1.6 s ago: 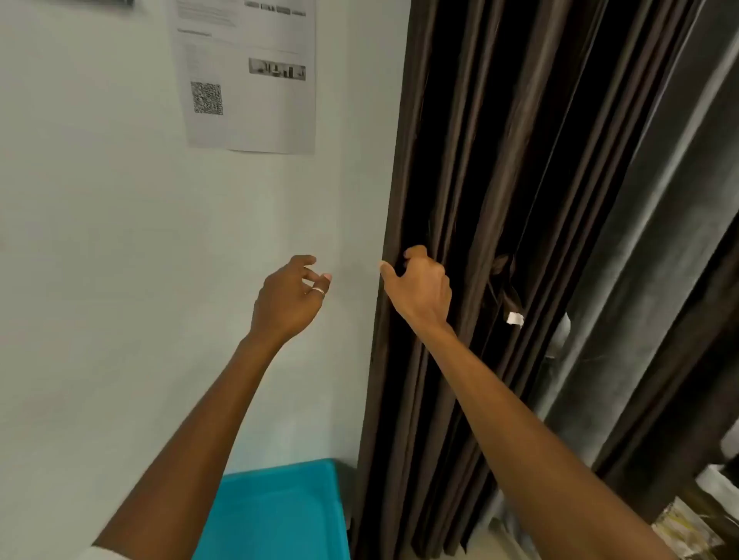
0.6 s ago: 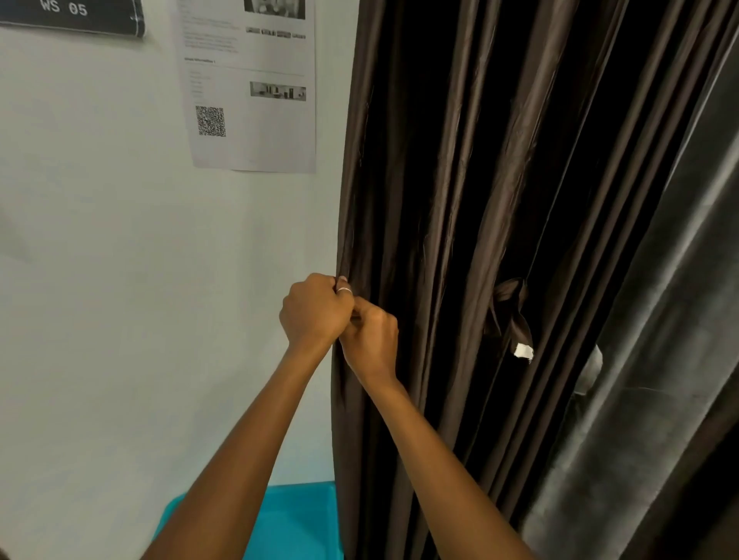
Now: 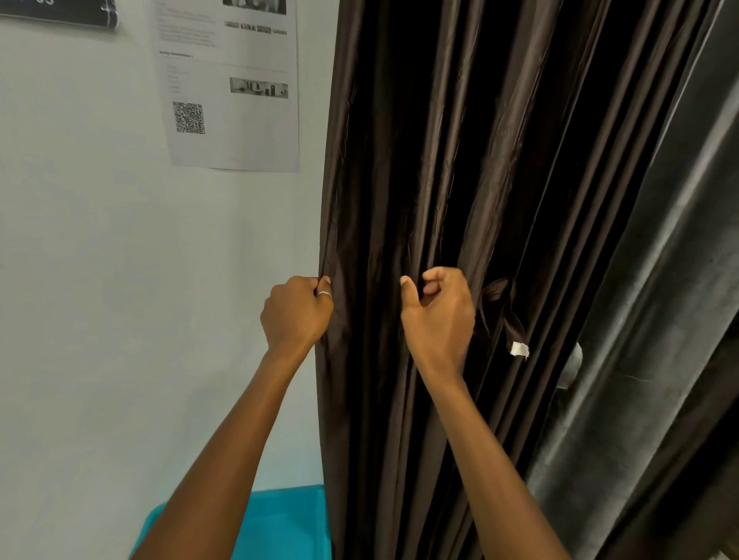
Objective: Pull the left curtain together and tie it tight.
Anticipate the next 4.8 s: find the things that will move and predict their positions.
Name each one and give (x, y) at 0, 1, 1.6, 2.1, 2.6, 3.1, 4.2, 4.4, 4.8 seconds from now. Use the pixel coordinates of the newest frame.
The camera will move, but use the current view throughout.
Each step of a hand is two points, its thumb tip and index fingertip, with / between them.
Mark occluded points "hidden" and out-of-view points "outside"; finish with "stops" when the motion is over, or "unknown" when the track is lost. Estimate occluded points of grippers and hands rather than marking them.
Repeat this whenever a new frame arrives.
dark brown curtain: (398, 260) (404, 268) (411, 266) (413, 270) (404, 274) (394, 277) (424, 274) (425, 272) (417, 274)
left hand: (322, 275)/(319, 309) (333, 284)/(326, 321) (356, 277)/(358, 323) (351, 286)/(354, 315) (338, 283)/(337, 319) (303, 277)/(301, 312) (384, 287)/(367, 325) (366, 283)/(366, 320) (349, 286)/(343, 321)
right hand: (406, 277)/(425, 276) (378, 308)/(382, 309) (356, 306)/(357, 313) (352, 317)/(350, 324) (405, 295)/(433, 283) (460, 300)/(463, 301) (363, 307)/(361, 313) (361, 310)/(357, 310) (462, 284)/(502, 282)

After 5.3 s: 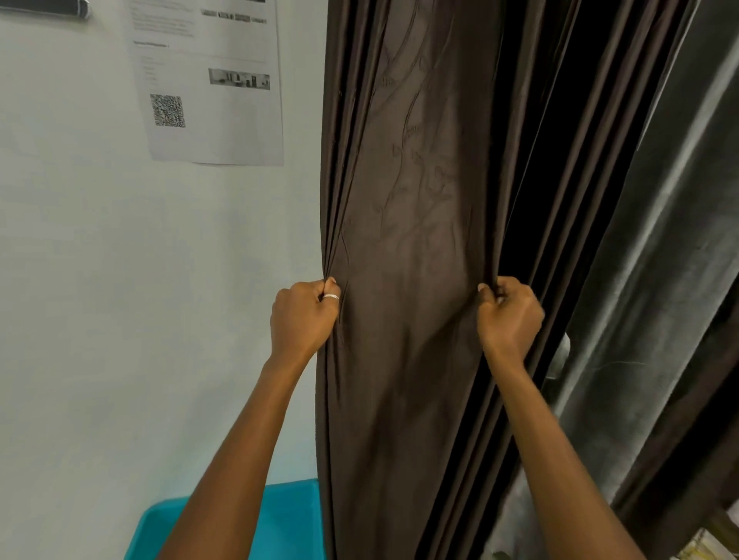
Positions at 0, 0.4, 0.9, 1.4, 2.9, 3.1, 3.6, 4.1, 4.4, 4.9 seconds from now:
dark brown curtain: (410, 266) (389, 257) (383, 251) (385, 246) (390, 243) (390, 244) (395, 246) (398, 242) (393, 247) (400, 243)
brown fabric tieback: hidden (418, 280) (418, 280) (418, 280) hidden hidden (354, 325) (367, 273) (365, 282) (403, 280)
left hand: (329, 278)/(325, 313) (362, 287)/(354, 323) (366, 287)/(363, 328) (383, 277)/(373, 314) (373, 273)/(382, 265) (377, 279)/(368, 274) (376, 273)/(376, 258) (375, 276)/(368, 265) (375, 276)/(363, 253) (385, 275)/(396, 272)
right hand: (484, 287)/(491, 285) (387, 311)/(387, 307) (354, 314)/(363, 309) (369, 306)/(375, 296) (363, 296)/(382, 266) (371, 291)/(386, 265) (382, 295)/(384, 274) (387, 286)/(405, 279) (394, 283)/(416, 279) (420, 278)/(411, 269)

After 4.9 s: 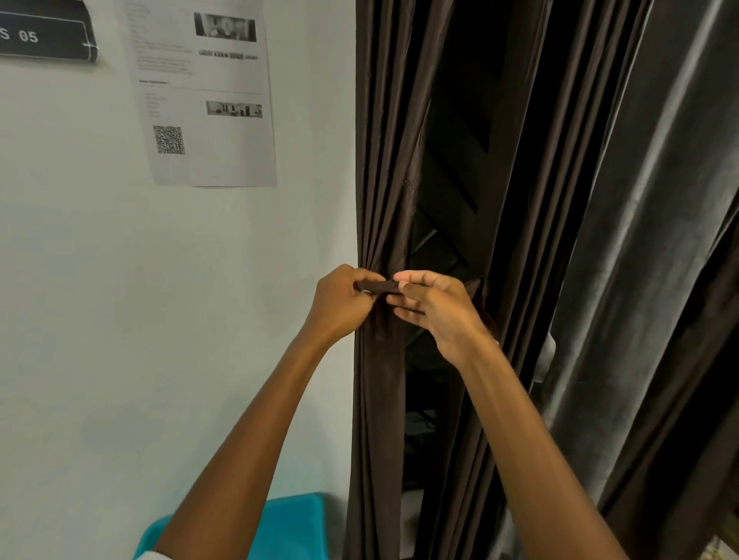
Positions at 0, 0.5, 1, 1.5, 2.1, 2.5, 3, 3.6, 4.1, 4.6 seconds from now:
dark brown curtain: (383, 254) (375, 255) (376, 254) (374, 249) (374, 242) (370, 250) (371, 248) (370, 243) (373, 243) (365, 243)
left hand: (371, 285)/(382, 281) (359, 265)/(365, 292) (363, 264)/(366, 294) (370, 264)/(363, 288) (362, 259)/(364, 287) (364, 274)/(370, 276) (348, 302)/(365, 272) (369, 294)/(364, 292) (371, 272)/(371, 284) (371, 284)/(368, 281)
right hand: (403, 286)/(394, 278) (376, 300)/(386, 282) (361, 318)/(357, 310) (360, 323)/(353, 314) (386, 274)/(383, 274) (388, 273)/(389, 274) (378, 270)/(378, 272) (379, 264)/(383, 275) (364, 305)/(377, 290) (373, 306)/(378, 299)

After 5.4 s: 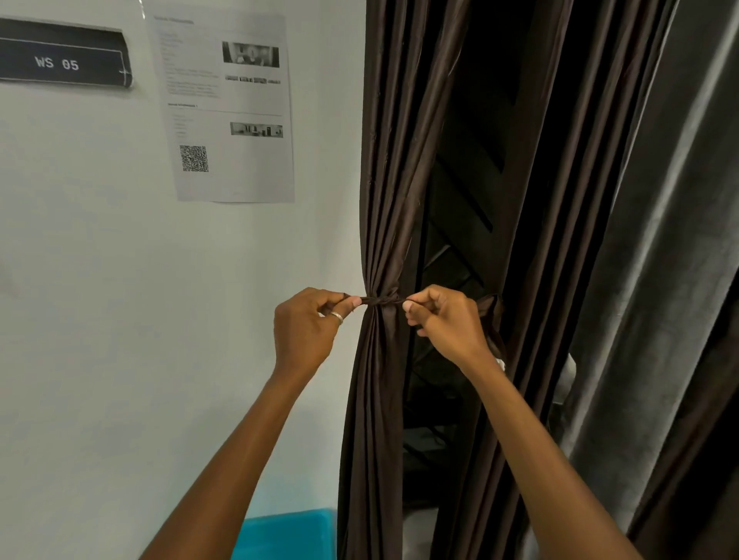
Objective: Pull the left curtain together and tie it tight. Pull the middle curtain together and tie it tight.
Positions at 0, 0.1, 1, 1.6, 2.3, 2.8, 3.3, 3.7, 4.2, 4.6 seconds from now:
dark brown curtain: (385, 263) (384, 263) (393, 282) (396, 275) (398, 269) stops
dark brown curtain: (540, 277) (540, 277) (540, 277) (553, 279) (544, 279) (532, 283) (518, 293) (502, 289) (513, 285) (540, 291)
brown fabric tieback: (382, 300) (381, 300) (382, 307) (394, 300) (387, 284) stops
brown fabric tieback with white tag: (491, 321) (491, 321) (491, 321) (493, 345) (480, 322) (475, 366) (437, 366) (407, 365) (421, 364) (452, 368)
left hand: (355, 298)/(347, 295) (351, 298)/(343, 299) (353, 314)/(349, 316) (393, 316)/(388, 322) (442, 328)/(445, 341) (500, 301)/(474, 302) (469, 300)/(464, 306) (448, 295)/(442, 299) (460, 300)/(449, 302) (492, 306)/(484, 305)
right hand: (408, 304)/(406, 307) (405, 306)/(404, 308) (393, 323)/(398, 330) (497, 298)/(499, 292) (493, 302)/(498, 288) (484, 318)/(471, 322) (469, 327)/(458, 331) (489, 313)/(488, 317) (534, 309)/(547, 322) (519, 320)/(519, 326)

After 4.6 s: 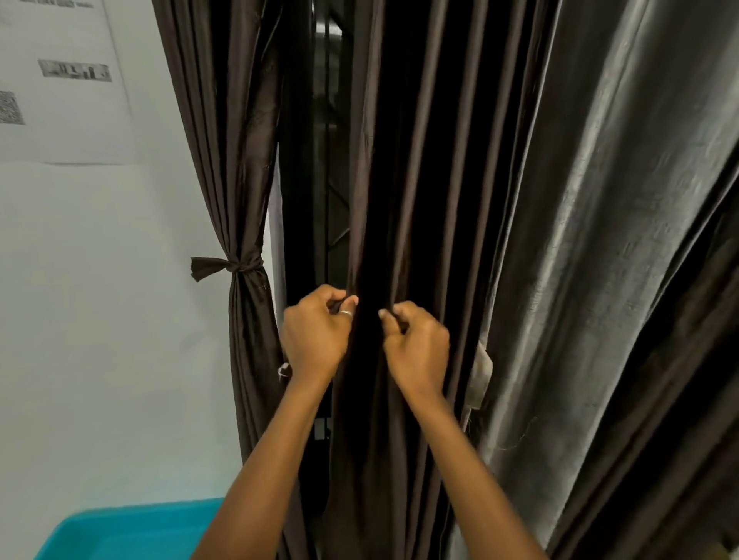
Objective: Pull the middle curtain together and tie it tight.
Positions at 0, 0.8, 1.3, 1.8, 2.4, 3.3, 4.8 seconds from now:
dark brown curtain: (416, 277) (420, 279) (413, 275) (406, 279) (423, 280) (423, 284) (448, 284)
brown fabric tieback with white tag: (285, 368) hidden hidden (268, 370) hidden hidden hidden
left hand: (352, 294)/(346, 293) (377, 289)/(366, 296) (360, 291)/(355, 301) (326, 286)/(323, 295) (378, 299)/(379, 300) (373, 290)/(365, 312) (415, 292)/(400, 312)
right hand: (387, 312)/(388, 319) (371, 315)/(367, 325) (420, 297)/(448, 287) (476, 314)/(477, 312) (385, 318)/(379, 307) (452, 305)/(470, 294) (399, 319)/(390, 321)

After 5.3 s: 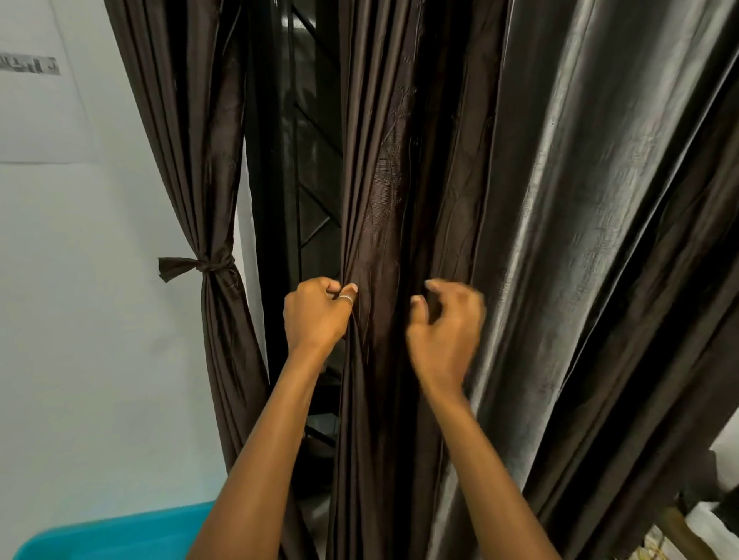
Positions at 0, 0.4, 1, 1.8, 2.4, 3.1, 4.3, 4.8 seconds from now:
dark brown curtain: (404, 271) (406, 278) (384, 270) (370, 269) (366, 266) (371, 266) (352, 257) (357, 262)
brown fabric tieback with white tag: hidden hidden hidden hidden (286, 362) hidden (395, 292) (332, 347)
left hand: (352, 281)/(350, 302) (335, 277)/(325, 284) (374, 290)/(368, 299) (353, 290)/(338, 300) (337, 301)/(320, 309) (361, 290)/(351, 298) (342, 283)/(328, 304) (343, 273)/(323, 259)
right hand: (415, 299)/(432, 281) (479, 285)/(485, 298) (380, 316)/(378, 298) (386, 305)/(389, 285) (382, 303)/(374, 288) (364, 313)/(379, 282) (380, 297)/(369, 296) (385, 291)/(384, 267)

